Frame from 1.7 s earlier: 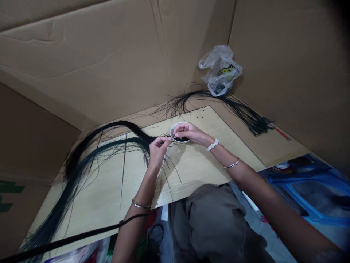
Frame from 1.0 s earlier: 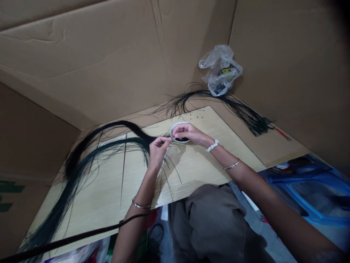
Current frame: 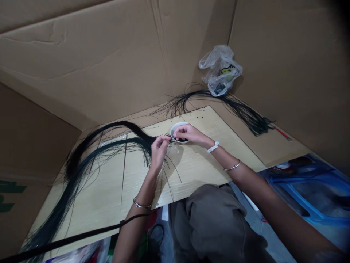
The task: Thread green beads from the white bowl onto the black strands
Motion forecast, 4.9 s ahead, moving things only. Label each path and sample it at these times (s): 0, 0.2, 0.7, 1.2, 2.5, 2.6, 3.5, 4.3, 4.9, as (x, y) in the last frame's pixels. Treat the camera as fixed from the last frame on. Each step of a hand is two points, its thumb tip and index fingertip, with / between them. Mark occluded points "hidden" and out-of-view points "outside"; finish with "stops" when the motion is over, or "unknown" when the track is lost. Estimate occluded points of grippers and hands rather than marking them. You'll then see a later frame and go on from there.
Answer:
right hand: (174, 136)/(175, 139) (175, 135)/(176, 138) (176, 128)/(176, 134) (183, 134)/(182, 136) (175, 132)/(174, 134) (175, 132)/(174, 134) (177, 137)/(176, 138) stops

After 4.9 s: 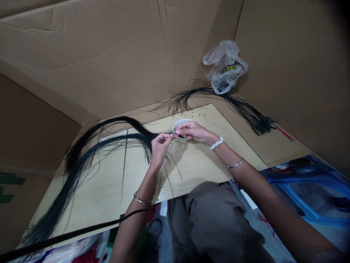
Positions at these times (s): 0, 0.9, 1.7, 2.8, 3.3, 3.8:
right hand: (176, 133)/(176, 136) (175, 132)/(176, 137) (184, 132)/(184, 132) (177, 128)/(179, 132) (177, 131)/(177, 132) (178, 131)/(178, 133)

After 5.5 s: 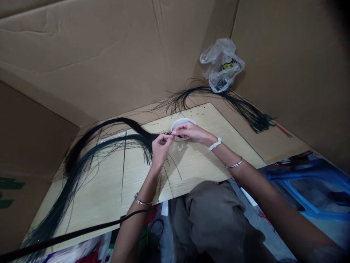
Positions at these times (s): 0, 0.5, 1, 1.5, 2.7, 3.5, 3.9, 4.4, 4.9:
right hand: (172, 133)/(174, 137) (174, 132)/(176, 137) (178, 126)/(178, 130) (184, 132)/(183, 134) (178, 130)/(178, 132) (176, 130)/(175, 130) (176, 131)/(176, 132) (180, 135)/(181, 136) (181, 135)/(183, 137)

